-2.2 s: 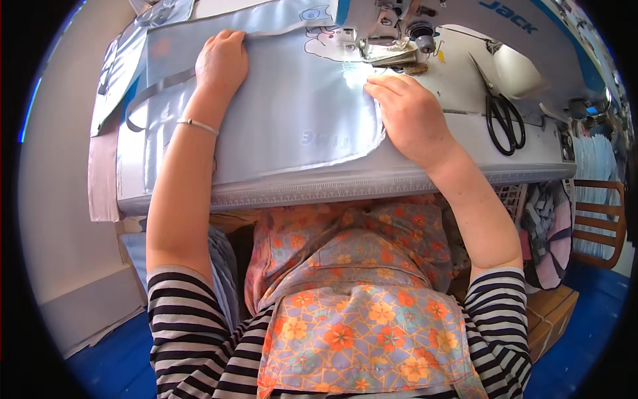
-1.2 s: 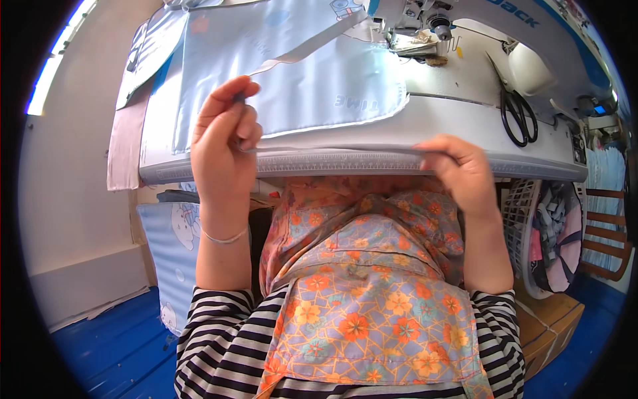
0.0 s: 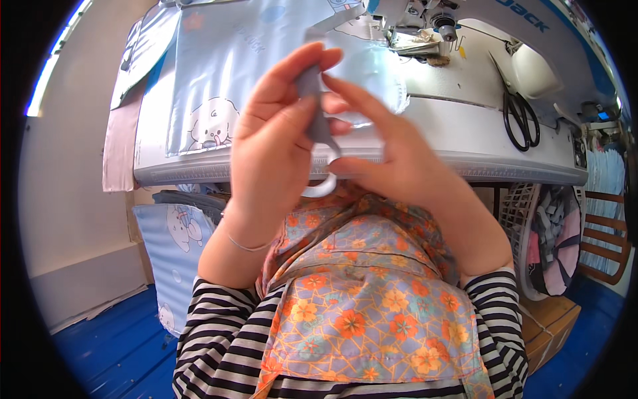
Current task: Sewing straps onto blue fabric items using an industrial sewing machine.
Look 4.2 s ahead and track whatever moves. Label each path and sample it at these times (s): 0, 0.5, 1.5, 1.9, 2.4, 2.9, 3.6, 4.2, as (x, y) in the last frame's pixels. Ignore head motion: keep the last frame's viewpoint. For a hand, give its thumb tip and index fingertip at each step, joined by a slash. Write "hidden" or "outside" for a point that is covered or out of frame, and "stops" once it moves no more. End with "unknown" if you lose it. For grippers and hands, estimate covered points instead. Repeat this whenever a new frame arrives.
light blue printed fabric panel: (259, 65) (259, 65) (285, 67) (284, 52) (265, 80) (287, 110) (279, 100) (285, 82)
gray strap: (314, 105) (226, 62) (235, 43) (235, 29) (235, 29) (235, 29) (339, 84) (281, 12)
left hand: (298, 99)/(310, 46) (220, 73)/(222, 49) (373, 73)/(382, 55) (268, 94)/(285, 66) (254, 169)/(268, 143) (359, 210)/(374, 188) (345, 113)/(343, 92) (350, 131)/(342, 89)
right hand: (338, 146)/(327, 83) (409, 74)/(407, 77) (409, 76)/(392, 60) (408, 79)/(389, 64) (407, 80)/(388, 62) (409, 90)/(394, 75) (401, 145)/(391, 133) (411, 135)/(398, 121)

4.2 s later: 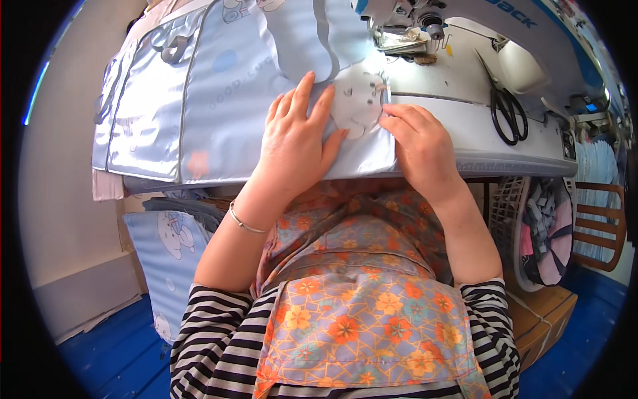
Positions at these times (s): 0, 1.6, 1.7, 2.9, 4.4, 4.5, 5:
light blue printed fabric panel: (274, 85) (168, 25) stops
light blue printed fabric panel: (169, 264) (260, 179) (262, 180) (287, 145) (266, 60) (254, 80) (267, 117)
left hand: (339, 133)/(331, 91) (366, 76)/(361, 70) (367, 72)/(362, 67) (343, 206)/(348, 156) (265, 124)/(276, 103) (289, 152)/(297, 132) (340, 135)/(353, 99)
right hand: (400, 135)/(387, 121) (370, 166)/(352, 142) (369, 171)/(350, 148) (397, 166)/(383, 147) (377, 90)/(369, 72) (380, 89)/(372, 71) (470, 140)/(468, 127)

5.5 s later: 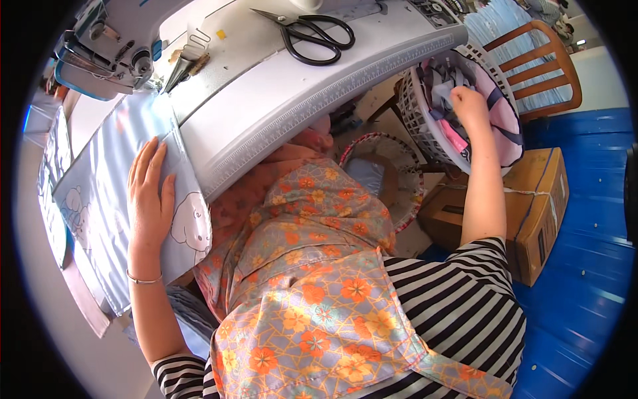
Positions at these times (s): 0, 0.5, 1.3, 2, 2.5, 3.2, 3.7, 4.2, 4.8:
light blue printed fabric panel: (128, 195) (124, 203) (139, 210) (142, 206) (139, 195) (119, 171) (90, 195) stops
gray strap: (454, 92) (516, 92) (109, 177) (86, 182) (83, 171) (88, 197) (79, 223) (84, 171) (90, 183)
left hand: (164, 176)/(160, 145) (164, 179)/(162, 147) (60, 257)/(64, 255) (170, 121)/(169, 102) (139, 124)/(137, 100) (108, 195)/(98, 168) (97, 200)/(87, 162) (121, 152)/(111, 132) (172, 125)/(171, 106)
right hand: (452, 95)/(452, 92) (527, 65)/(521, 54) (214, 94)/(217, 94) (180, 92)/(173, 89) (198, 111)/(177, 112) (196, 111)/(175, 112) (183, 204)/(169, 194) (180, 94)/(188, 94) (182, 90)/(187, 85)

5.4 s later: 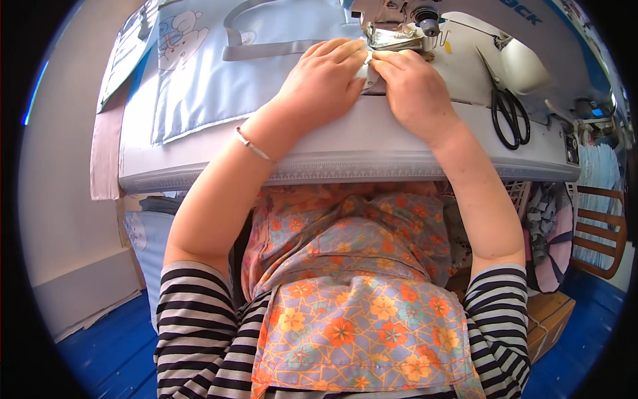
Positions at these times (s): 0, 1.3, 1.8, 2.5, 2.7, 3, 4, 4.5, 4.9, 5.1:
light blue printed fabric panel: (254, 60) (271, 118) (270, 106) (270, 82) (258, 86) (275, 76) (269, 25) stops
gray strap: (229, 35) (278, 35) (278, 35) (278, 35) (278, 35) (278, 35) hidden hidden hidden hidden
light blue printed fabric panel: (150, 254) (150, 254) (150, 254) (150, 254) (150, 254) (150, 254) (240, 195) (271, 189) (267, 183) (274, 162)
left hand: (353, 78)/(361, 54) (336, 217)/(349, 204) (344, 198)/(357, 172) (342, 160)/(360, 127) (319, 184)/(332, 155) (179, 227)/(182, 204) (358, 70)/(359, 63) (374, 76)/(373, 64) (367, 77)/(365, 59) (345, 139)/(349, 103)
right hand: (390, 77)/(375, 62) (398, 96)/(379, 75) (384, 151)/(374, 142) (395, 153)/(378, 137) (396, 126)/(378, 117) (411, 93)/(388, 81) (358, 177)/(338, 153) (377, 165)/(358, 150) (385, 147)/(369, 128) (396, 160)/(375, 141)

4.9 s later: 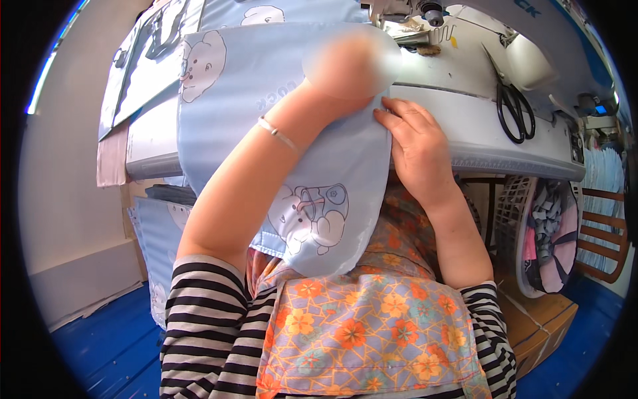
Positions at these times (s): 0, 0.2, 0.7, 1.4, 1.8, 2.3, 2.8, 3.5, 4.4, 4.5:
light blue printed fabric panel: (279, 145) (288, 128) (292, 99) (285, 49) (280, 36) (256, 56) (267, 106) (289, 98) (316, 104) (316, 104)
gray strap: hidden hidden hidden hidden hidden hidden hidden (537, 211) (338, 89) (307, 79)
left hand: (377, 67)/(375, 50) (355, 123)/(360, 89) (295, 210)/(307, 154) (241, 111)/(263, 77) (248, 81)/(264, 59) (273, 125)/(280, 105) (377, 122)/(374, 112) (346, 93)/(357, 73) (350, 104)/(380, 87) (310, 78)/(334, 64)
right hand: (394, 133)/(379, 113) (404, 146)/(384, 126) (410, 143)/(389, 126) (397, 98)/(381, 83) (389, 79)/(376, 60) (386, 78)/(376, 55) (396, 103)/(378, 87) (542, 213)/(544, 208) (515, 149)/(513, 140) (509, 138)/(507, 130)

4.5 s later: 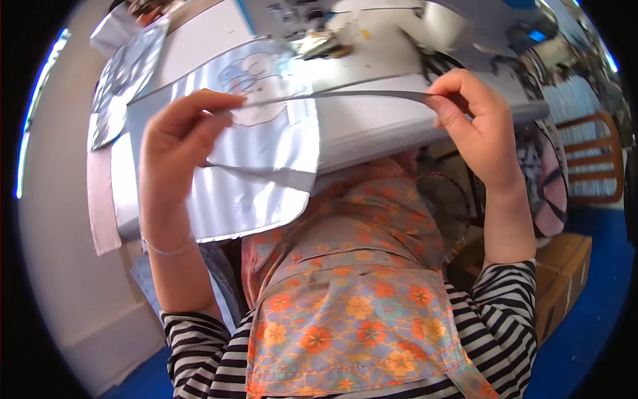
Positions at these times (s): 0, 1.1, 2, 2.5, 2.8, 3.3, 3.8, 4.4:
light blue printed fabric panel: (229, 145) (216, 151) (220, 137) (213, 136) (213, 136) (214, 140) (212, 133) (203, 109)
gray strap: (214, 130) (202, 125) (188, 156) (191, 162) (176, 174) (171, 172) (167, 168) (162, 122)
left hand: (223, 125)/(237, 106) (284, 90)/(289, 70) (187, 151)/(190, 140) (160, 143)/(171, 122) (155, 155)/(160, 134) (300, 151)/(303, 129) (292, 146)/(299, 120) (278, 116)/(277, 90)
right hand: (426, 103)/(418, 96) (308, 70)/(296, 65) (311, 97)/(297, 90) (327, 181)/(313, 179) (360, 120)/(351, 120) (316, 114)/(321, 113) (331, 127)/(311, 118) (316, 84)/(296, 75)

